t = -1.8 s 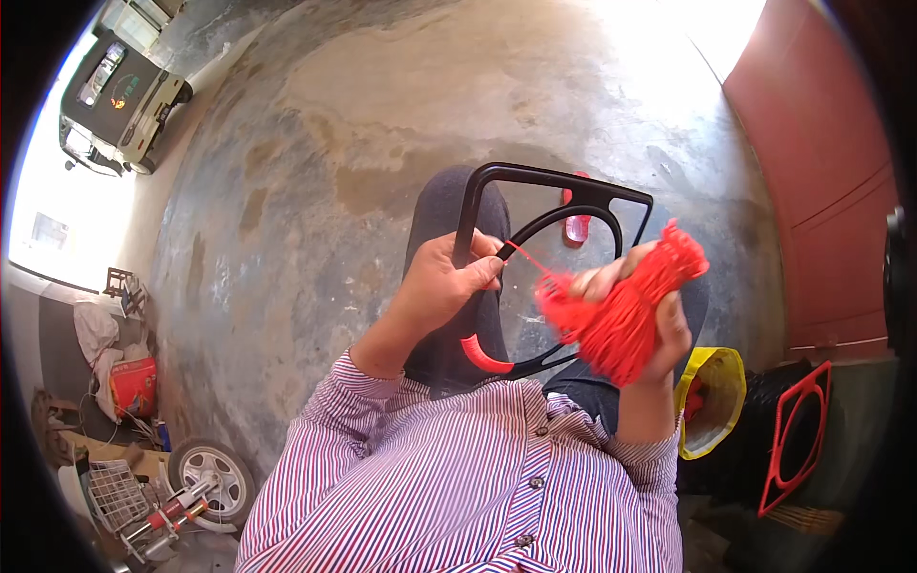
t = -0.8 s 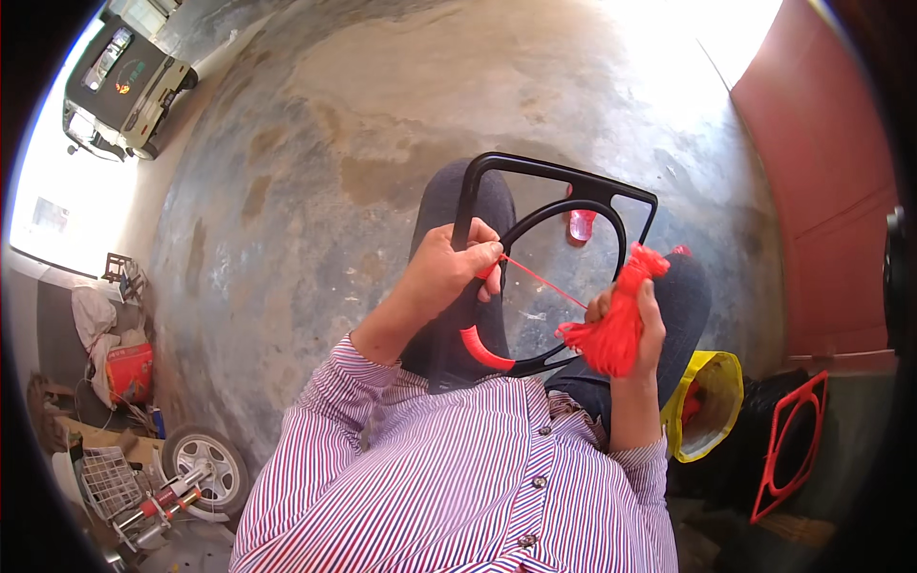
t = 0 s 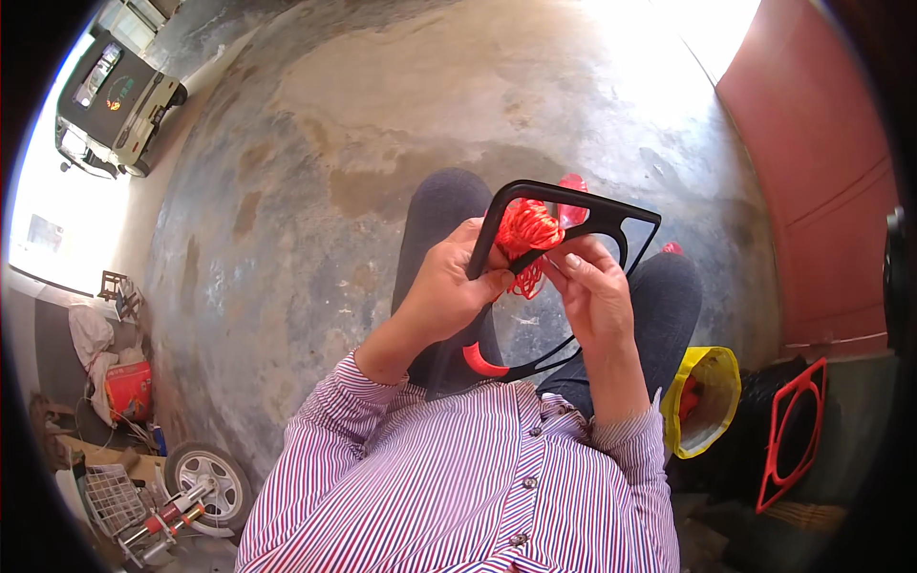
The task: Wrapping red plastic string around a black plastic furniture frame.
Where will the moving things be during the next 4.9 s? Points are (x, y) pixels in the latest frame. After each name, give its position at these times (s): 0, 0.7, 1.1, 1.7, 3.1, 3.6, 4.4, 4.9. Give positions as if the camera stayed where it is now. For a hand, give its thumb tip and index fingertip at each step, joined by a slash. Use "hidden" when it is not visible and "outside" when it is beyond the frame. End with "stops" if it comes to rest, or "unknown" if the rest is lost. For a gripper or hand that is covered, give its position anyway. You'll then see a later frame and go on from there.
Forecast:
black plastic frame with inner ring: (555, 279) (545, 286) (543, 271) (522, 266) (521, 265) (530, 266) (487, 259) (486, 266)
bundle of red plastic string: (529, 238) (600, 242) (634, 322) (592, 323) (484, 249) (498, 248) (677, 277) (628, 296)
left hand: (508, 275)/(512, 265) (523, 294)/(526, 284) (491, 264)/(489, 264) (453, 238)/(473, 260) (468, 252)/(497, 257) (486, 253)/(509, 258) (414, 241)/(451, 240) (433, 238)/(456, 265)
right hand: (569, 258)/(565, 236) (637, 248)/(637, 222) (699, 301)/(634, 280) (599, 296)/(592, 264) (530, 279)/(532, 250) (519, 288)/(536, 240) (699, 236)/(667, 239) (643, 252)/(629, 250)

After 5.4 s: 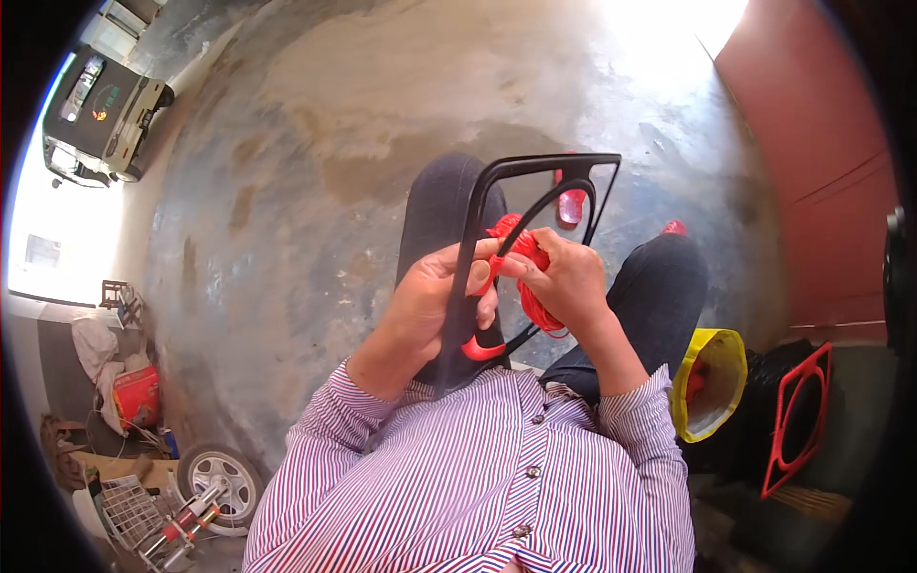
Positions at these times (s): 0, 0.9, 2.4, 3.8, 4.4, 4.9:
black plastic frame with inner ring: (527, 261) (534, 277) (471, 255) (515, 265) (505, 254) (485, 254)
bundle of red plastic string: (529, 272) (482, 244) (599, 296) (480, 256) (672, 271) (655, 298)
left hand: (481, 256)/(505, 246) (473, 258)/(513, 274) (409, 243)/(448, 265) (473, 262)/(504, 264) (414, 249)/(469, 223) (397, 242)/(435, 234)
right hand: (509, 257)/(535, 249) (566, 276)/(559, 228) (589, 273)/(603, 264) (521, 309)/(535, 237) (732, 259)/(690, 209) (705, 263)/(655, 238)

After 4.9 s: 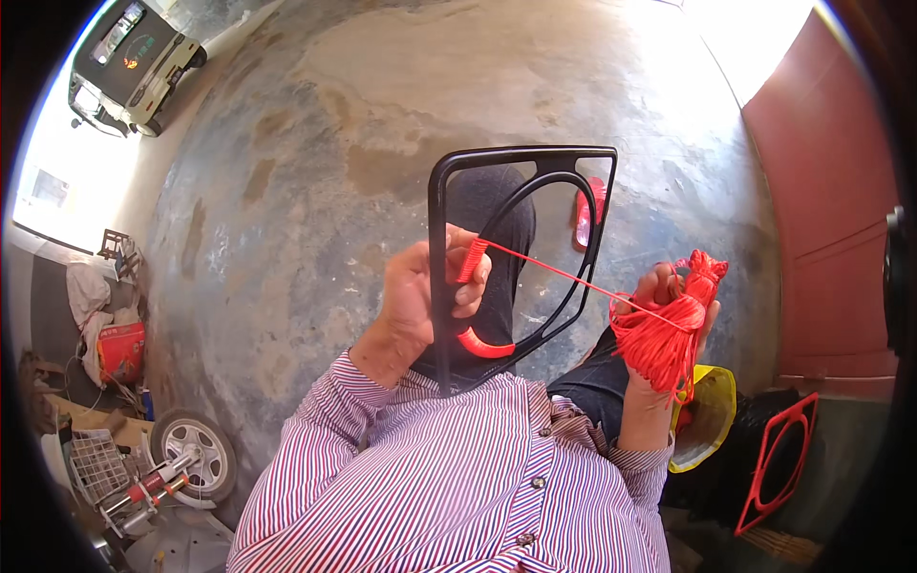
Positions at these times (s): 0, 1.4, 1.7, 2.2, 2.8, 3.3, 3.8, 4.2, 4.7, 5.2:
black plastic frame with inner ring: (521, 261) (590, 337) (569, 305) (562, 288) (529, 261) (555, 270) (587, 315) (567, 298) (564, 286) (547, 271)
bundle of red plastic string: (669, 327) (574, 294) (542, 273) (592, 269) (655, 337) (554, 290) (562, 266) (530, 276) (577, 273) (634, 325)
left hand: (437, 235)/(477, 234) (517, 246)/(578, 296) (526, 273)/(558, 287) (516, 264)/(553, 271) (440, 235)/(488, 240) (510, 275)/(540, 275) (498, 246)/(569, 311) (506, 265)/(545, 286) (520, 276)/(553, 277) (468, 249)/(522, 243)
right hand: (719, 300)/(677, 271) (619, 342)/(594, 271) (602, 307)/(598, 250) (641, 307)/(646, 246) (690, 299)/(654, 284) (544, 272)/(567, 258) (592, 304)/(586, 251) (596, 300)/(600, 251) (627, 328)/(645, 263) (699, 313)/(667, 271)

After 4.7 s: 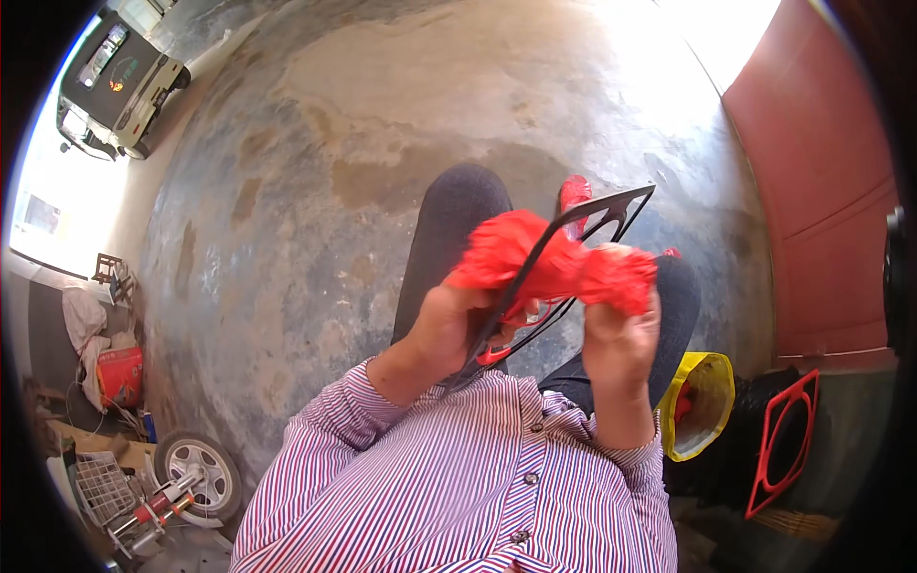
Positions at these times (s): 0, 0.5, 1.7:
black plastic frame with inner ring: (542, 279) (524, 266) (526, 266)
bundle of red plastic string: (552, 265) (616, 313) (576, 284)
left hand: (497, 273)/(531, 271) (446, 250)/(498, 241) (458, 258)/(492, 297)
right hand: (606, 315)/(620, 250) (680, 296)/(645, 258) (569, 283)/(598, 273)

